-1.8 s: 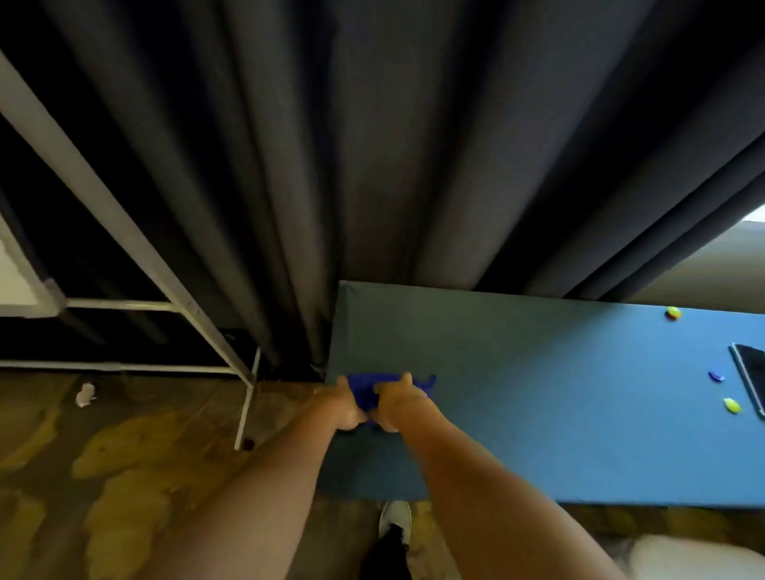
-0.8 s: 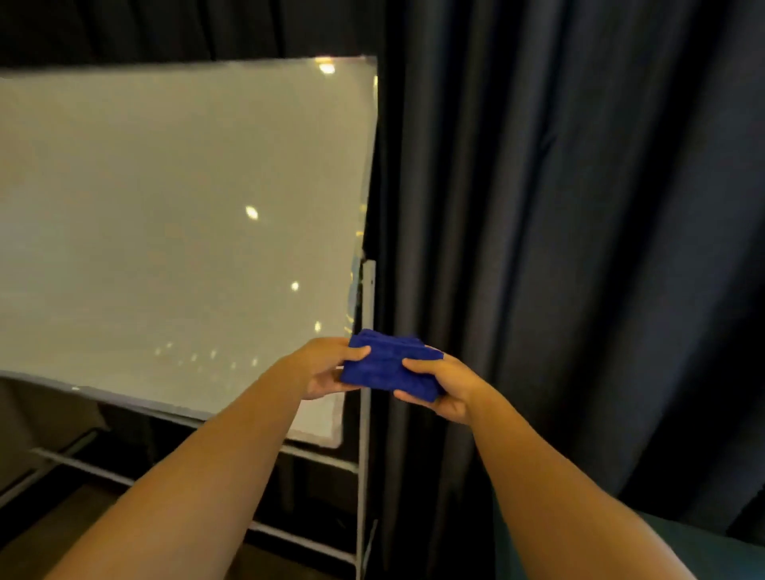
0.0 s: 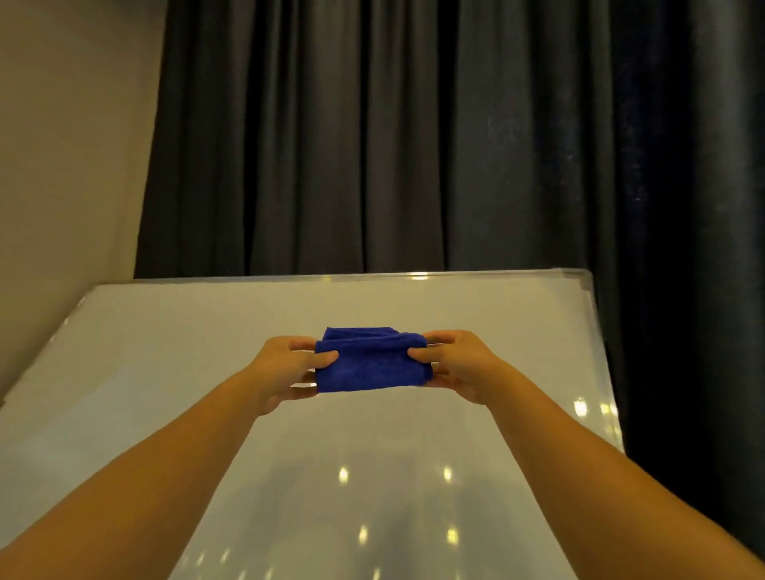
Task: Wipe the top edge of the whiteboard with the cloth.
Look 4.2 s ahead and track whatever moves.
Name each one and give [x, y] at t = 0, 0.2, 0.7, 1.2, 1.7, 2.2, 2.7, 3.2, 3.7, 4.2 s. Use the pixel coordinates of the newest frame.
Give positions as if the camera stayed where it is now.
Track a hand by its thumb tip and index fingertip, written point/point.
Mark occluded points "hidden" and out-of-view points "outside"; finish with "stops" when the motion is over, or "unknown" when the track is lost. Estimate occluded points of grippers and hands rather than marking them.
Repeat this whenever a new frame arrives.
blue cloth: [373, 360] [332, 321] [322, 268] [317, 272] [336, 282] [345, 278] [413, 280] [347, 282] [373, 286] [447, 278]
left hand: [339, 355]/[334, 347] [308, 318]/[304, 311] [313, 265]/[310, 261] [311, 272]/[314, 274] [341, 307]/[327, 273] [332, 298]/[321, 268] [335, 299]/[324, 269] [327, 300]/[316, 270] [378, 303]/[348, 281] [418, 307]/[389, 279]
right hand: [409, 352]/[408, 344] [367, 317]/[368, 311] [357, 262]/[356, 259] [304, 297]/[314, 268] [321, 297]/[331, 272] [329, 292]/[339, 269] [396, 289]/[409, 268] [346, 297]/[344, 278] [366, 303]/[366, 287] [423, 292]/[432, 269]

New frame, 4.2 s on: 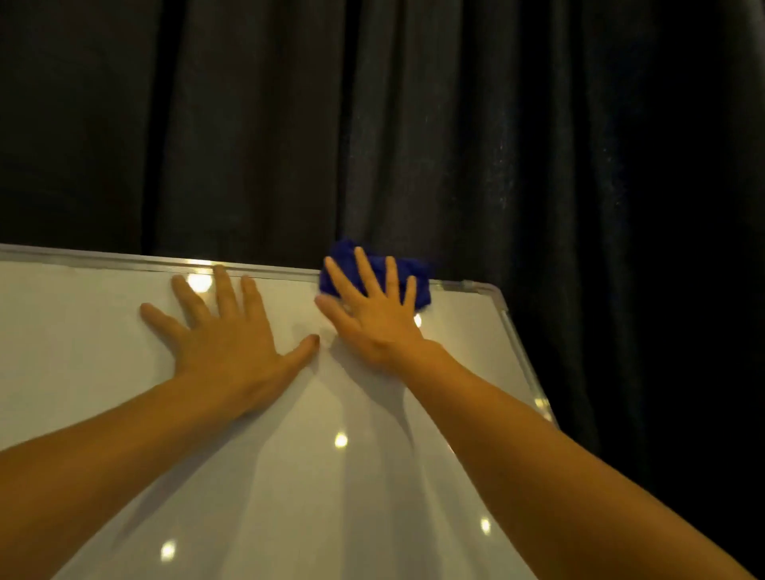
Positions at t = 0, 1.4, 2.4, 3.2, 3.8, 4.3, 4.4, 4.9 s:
blue cloth: [375, 277] [585, 489] outside outside hidden hidden hidden hidden
left hand: [314, 331]/[241, 270] [544, 517]/[532, 407] outside outside outside outside unknown
right hand: [320, 302]/[329, 260] [545, 516]/[590, 483] outside outside outside unknown

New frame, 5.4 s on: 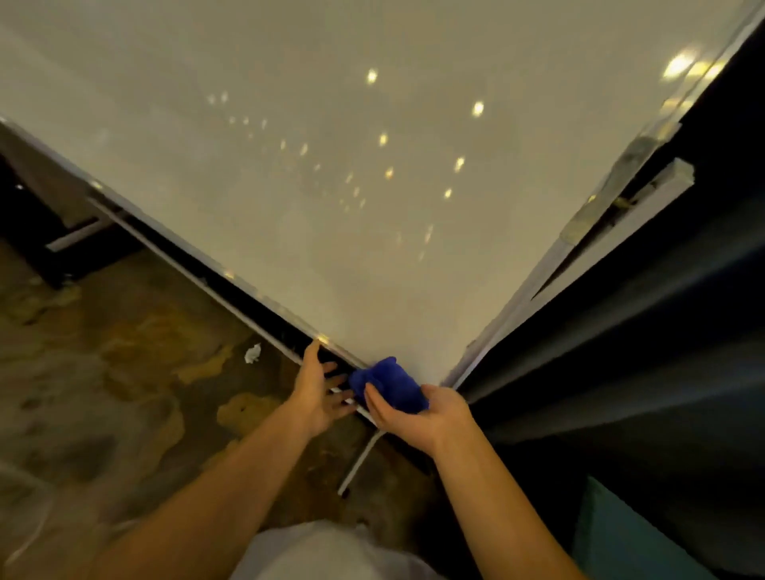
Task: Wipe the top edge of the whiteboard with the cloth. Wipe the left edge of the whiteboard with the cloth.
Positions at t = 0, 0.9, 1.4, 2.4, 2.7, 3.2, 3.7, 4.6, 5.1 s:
blue cloth: [390, 385] [350, 375] [357, 377] [282, 322] [194, 253] [175, 250] [97, 191] outside outside
left hand: [325, 342]/[346, 362] [394, 376]/[372, 375] [393, 357]/[382, 364] [322, 307]/[316, 332] [288, 290]/[289, 315] [239, 250]/[227, 281] [134, 154]/[125, 209] outside outside
right hand: [404, 378]/[381, 388] [378, 403]/[353, 403] [383, 371]/[369, 385] [315, 333]/[286, 342] [219, 287]/[195, 273] [203, 278]/[179, 273] [116, 206]/[104, 216] outside outside

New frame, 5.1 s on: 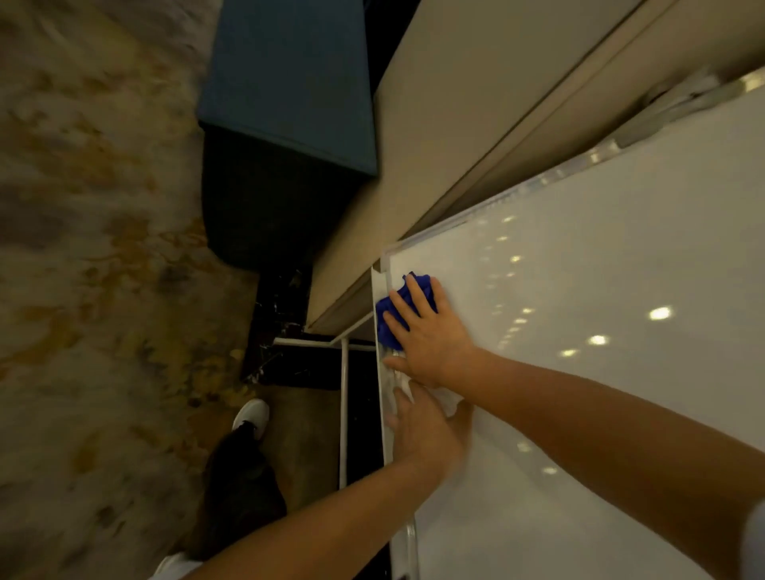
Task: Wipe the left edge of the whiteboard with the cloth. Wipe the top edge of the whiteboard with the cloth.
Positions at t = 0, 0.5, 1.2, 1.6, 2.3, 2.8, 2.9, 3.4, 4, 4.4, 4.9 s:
blue cloth: [403, 310] [401, 230] [578, 181] outside outside outside outside outside hidden hidden hidden
left hand: [471, 390]/[416, 368] [448, 268]/[427, 252] [533, 269]/[529, 215] [653, 268]/[650, 218] outside outside outside outside unknown
right hand: [382, 354]/[383, 303] [383, 244]/[384, 230] [535, 199]/[552, 177] outside outside outside outside outside unknown

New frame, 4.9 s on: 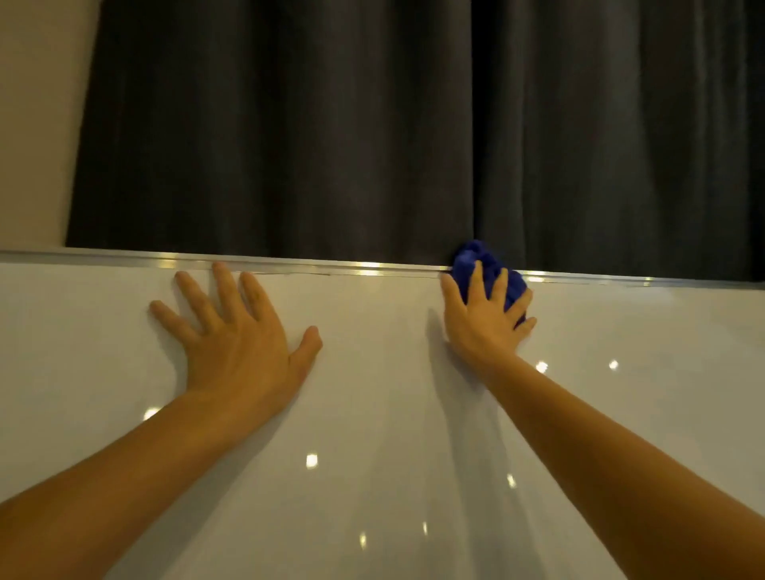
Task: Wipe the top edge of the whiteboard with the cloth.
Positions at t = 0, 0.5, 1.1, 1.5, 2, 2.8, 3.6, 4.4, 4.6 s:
blue cloth: [485, 280] [523, 271] [628, 276] [646, 263] [688, 272] [750, 277] outside outside outside
left hand: [314, 323]/[246, 268] [428, 357]/[363, 296] [600, 344]/[526, 298] [653, 342]/[565, 294] [687, 335]/[615, 287] outside/[757, 321] outside outside outside
right hand: [450, 281]/[479, 262] [494, 283]/[512, 257] [602, 289]/[603, 259] [636, 279]/[634, 256] [673, 284]/[674, 260] [755, 287]/[744, 271] outside outside outside

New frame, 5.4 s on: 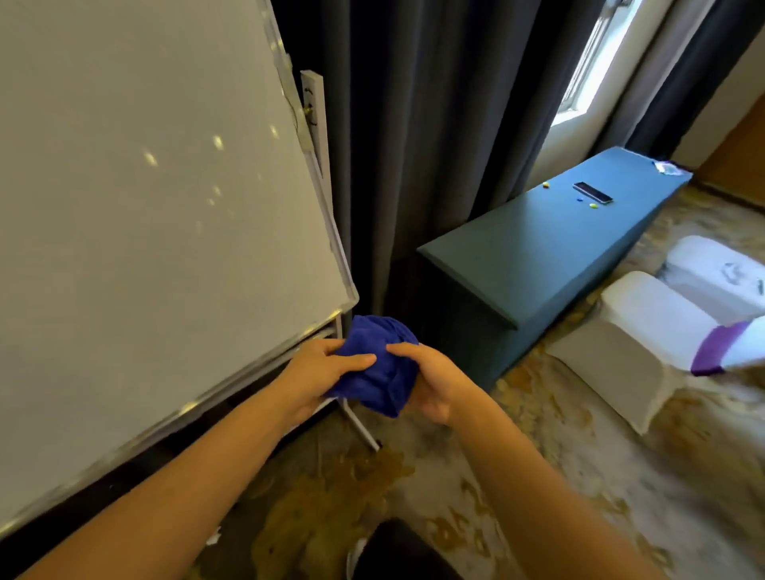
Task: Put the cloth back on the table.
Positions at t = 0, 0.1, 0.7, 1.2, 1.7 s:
blue cloth: [377, 364] [396, 374] [575, 365] [560, 299] [540, 282]
left hand: [375, 361]/[373, 350] [394, 378]/[388, 363] [586, 377]/[561, 346] [566, 305]/[548, 289] [541, 285]/[524, 281]
right hand: [380, 351]/[370, 341] [400, 364]/[394, 348] [593, 362]/[574, 345] [572, 296]/[558, 290] [548, 278]/[536, 275]

